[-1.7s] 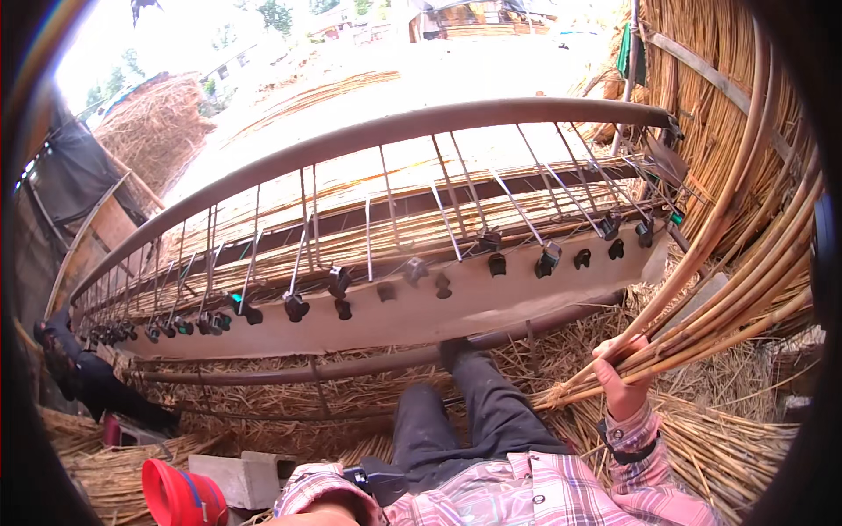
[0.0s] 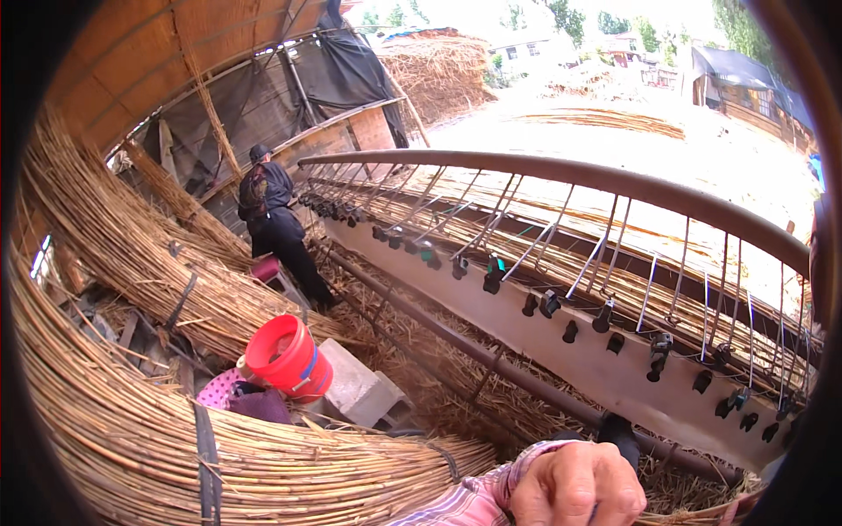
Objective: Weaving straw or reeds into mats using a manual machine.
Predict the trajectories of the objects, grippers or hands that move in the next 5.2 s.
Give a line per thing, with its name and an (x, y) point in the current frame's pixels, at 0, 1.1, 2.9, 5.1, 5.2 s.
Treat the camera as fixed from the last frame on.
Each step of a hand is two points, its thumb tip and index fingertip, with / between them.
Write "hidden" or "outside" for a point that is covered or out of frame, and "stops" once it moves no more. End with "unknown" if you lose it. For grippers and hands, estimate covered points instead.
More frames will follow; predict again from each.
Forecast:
handheld bundle of long reeds: (717, 510) (698, 510) stops
left hand: outside outside (567, 473)/(570, 469) stops
right hand: (730, 480)/(745, 476) outside (737, 490)/(750, 481) unknown

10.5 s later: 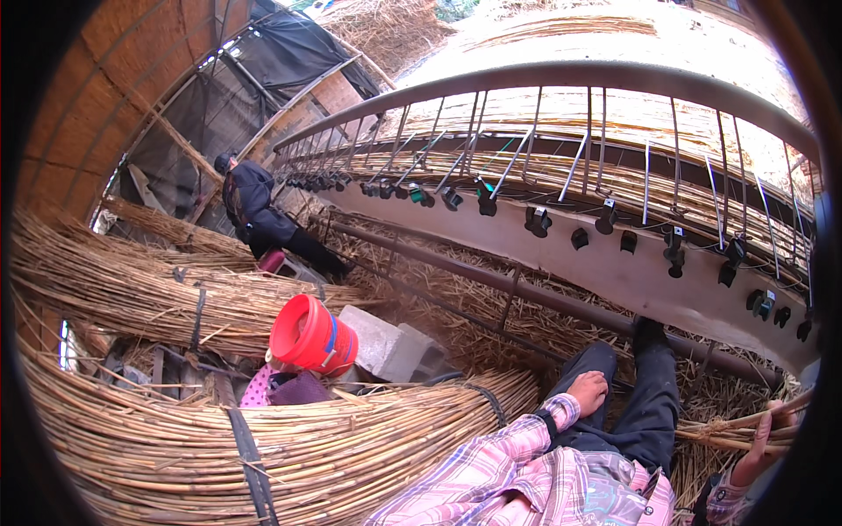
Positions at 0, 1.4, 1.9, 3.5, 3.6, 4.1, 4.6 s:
handheld bundle of long reeds: (737, 434) hidden (780, 428) (752, 476) hidden hidden hidden
small bunch of reeds: hidden hidden hidden (609, 236) (657, 234) (766, 206) (796, 225)
left hand: (602, 396)/(603, 392) (595, 405)/(596, 402) (713, 410)/(726, 385) (472, 174)/(476, 174) (515, 169)/(518, 169) (644, 148)/(642, 148) (721, 206)/(721, 202)

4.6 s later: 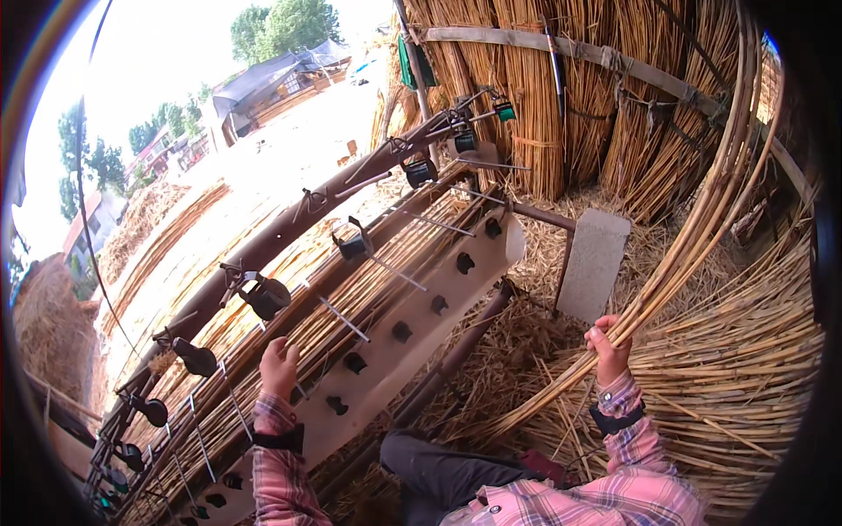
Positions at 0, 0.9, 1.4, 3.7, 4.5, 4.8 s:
handheld bundle of long reeds: (658, 289) (635, 318) (620, 309) (550, 338) (601, 273) (595, 299)
small bunch of reeds: (362, 263) (289, 322) (291, 321) hidden hidden hidden
left hand: (294, 348)/(292, 344) (242, 375)/(235, 365) (256, 354)/(252, 353) (157, 512)/(153, 507) unknown
right hand: (593, 332)/(600, 323) (603, 324)/(606, 318) (585, 319)/(589, 313) (562, 283)/(564, 279) (557, 311)/(556, 301) (552, 326)/(552, 316)

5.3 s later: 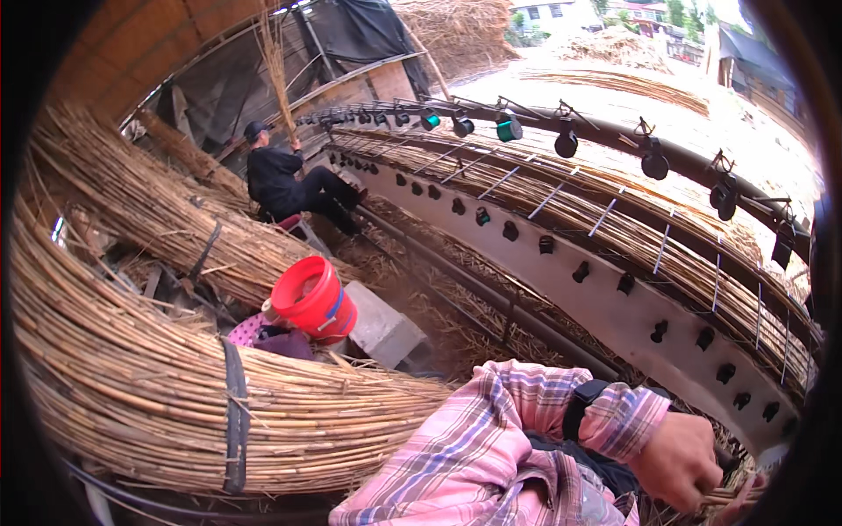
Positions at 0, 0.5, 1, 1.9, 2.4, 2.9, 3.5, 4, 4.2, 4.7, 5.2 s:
small bunch of reeds: hidden hidden hidden hidden (794, 377) (770, 380) hidden hidden hidden hidden hidden
left hand: (678, 498)/(682, 490) (630, 423)/(636, 430) (747, 392)/(767, 333) unknown

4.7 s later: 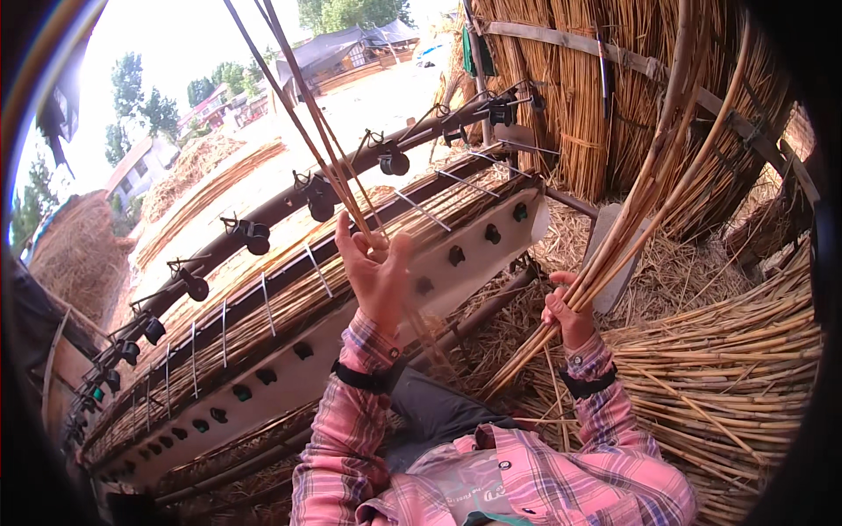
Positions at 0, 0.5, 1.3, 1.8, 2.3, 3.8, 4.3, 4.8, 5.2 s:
handheld bundle of long reeds: (618, 243) (598, 238) (608, 276) (661, 279) (681, 278) (658, 278) (621, 300) (591, 314) (639, 300)
small bunch of reeds: (342, 184) (337, 185) (234, 376) (265, 349) (372, 265) (323, 238) hidden hidden hidden
black twine spool: hidden hidden (341, 194) (341, 194) (341, 194) (341, 194) (331, 197) (354, 186) (418, 318)
left hand: (400, 232)/(367, 211) (375, 209)/(368, 199) (67, 304)/(75, 310) (106, 453)/(109, 453) (190, 353)/(191, 355) (328, 226)/(338, 212) (314, 198)/(332, 191) (323, 183)/(348, 184) (401, 300)/(415, 307)
right hand: (547, 295)/(551, 280) (527, 301)/(528, 287) (590, 268)/(585, 264) (647, 270)/(645, 275) (645, 286)/(646, 288) (635, 278)/(635, 279) (621, 276)/(618, 276) (610, 269)/(606, 267) (624, 290)/(623, 289)

